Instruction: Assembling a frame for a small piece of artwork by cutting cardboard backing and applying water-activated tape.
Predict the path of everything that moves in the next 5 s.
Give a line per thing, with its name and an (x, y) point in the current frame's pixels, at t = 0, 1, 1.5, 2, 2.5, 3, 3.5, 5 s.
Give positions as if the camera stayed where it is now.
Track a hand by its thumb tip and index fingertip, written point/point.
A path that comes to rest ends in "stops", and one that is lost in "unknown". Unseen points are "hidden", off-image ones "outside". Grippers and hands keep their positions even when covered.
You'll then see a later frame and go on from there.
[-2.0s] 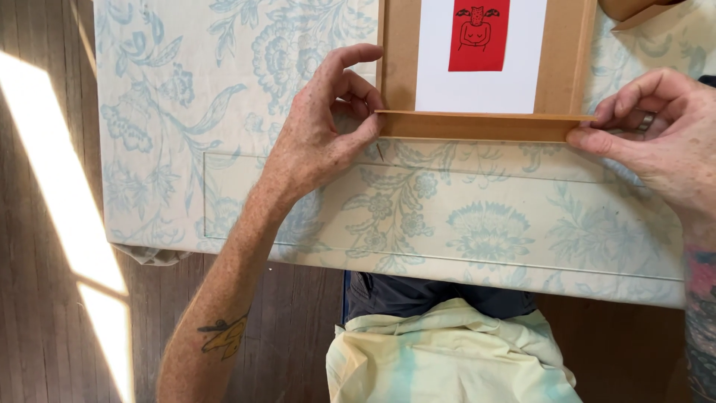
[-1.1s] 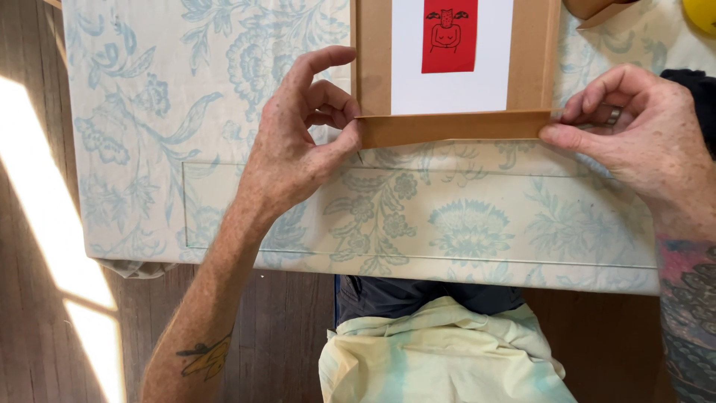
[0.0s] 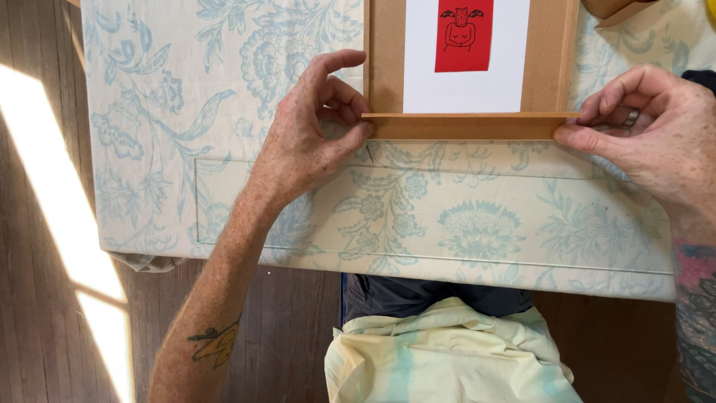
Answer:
left hand: (364, 126)/(362, 58) (364, 127)/(360, 64) (364, 126)/(360, 66) (366, 125)/(359, 65) (368, 117)/(361, 68) (367, 115)/(360, 67) (367, 120)/(359, 64) (354, 134)/(364, 134)

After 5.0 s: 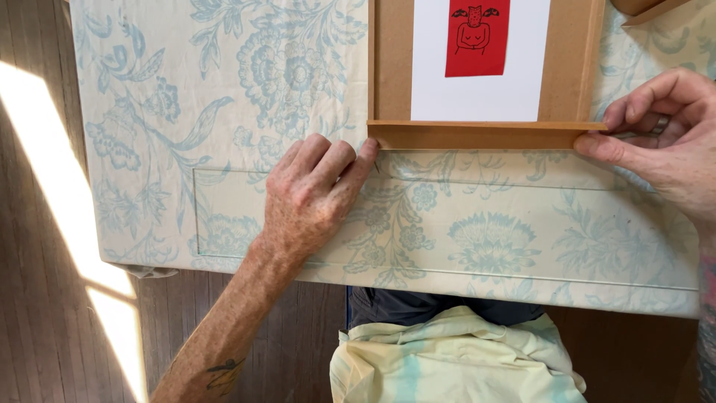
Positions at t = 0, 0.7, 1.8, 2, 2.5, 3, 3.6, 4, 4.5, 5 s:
strip of brown paper tape: (479, 135) (478, 136) (479, 133) (479, 134) (470, 134) (474, 135) (474, 135) (474, 135) (475, 128) (479, 121)
left hand: (359, 142)/(370, 142) (366, 144)/(369, 149) (368, 142)/(368, 152) (368, 143)/(371, 145) (381, 151)/(372, 147) outside outside (475, 290)/(452, 215) (416, 192)/(375, 123) (334, 41)/outside
right hand: (582, 145)/(630, 116) (582, 145)/(630, 117) (443, 195)/(423, 178) (423, 198)/(409, 178) (500, 203)/(506, 170) outside unknown

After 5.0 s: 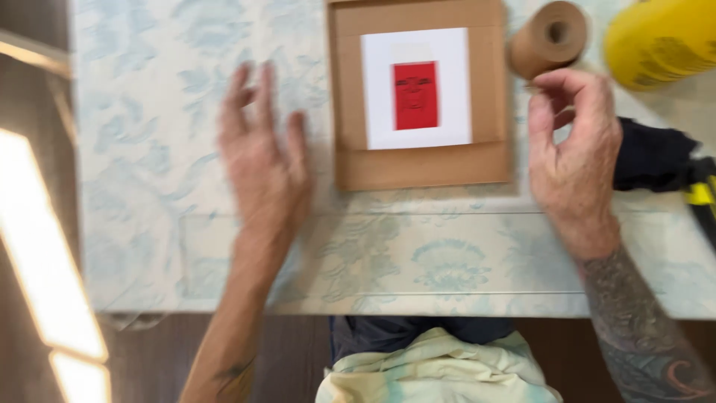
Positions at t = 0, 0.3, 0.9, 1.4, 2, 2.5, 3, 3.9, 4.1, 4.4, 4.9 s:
wooden picture frame with red artwork: (418, 90) (418, 90) (418, 90) (418, 90) (418, 90) (418, 90) (418, 90) (421, 91) (438, 87) (445, 93) (441, 96)
strip of brown paper tape: (423, 167) (423, 167) (423, 167) (423, 167) (423, 167) (423, 167) (423, 167) (424, 165) (457, 160) (471, 162) (464, 165)
yellow and black utility knife: (704, 201) (704, 201) (704, 201) (704, 201) (704, 201) (704, 201) (704, 201) outside (703, 234) (660, 254) (430, 258)
left hand: (301, 111)/(267, 64) (350, 81)/(310, 33) (331, 87)/(319, 39) (301, 78)/(290, 36) (333, 104)/(312, 63) (318, 193)/(308, 150) (340, 218)/(337, 180) (351, 235)/(349, 183) (371, 239)/(376, 191) (378, 214)/(384, 193) (383, 197)/(376, 177)
right hand: (545, 95)/(545, 77) (499, 61)/(511, 56) (491, 65)/(502, 52) (533, 58)/(533, 48) (513, 77)/(515, 70) (470, 191)/(452, 170) (364, 245)/(352, 198) (707, 244)/outside unknown

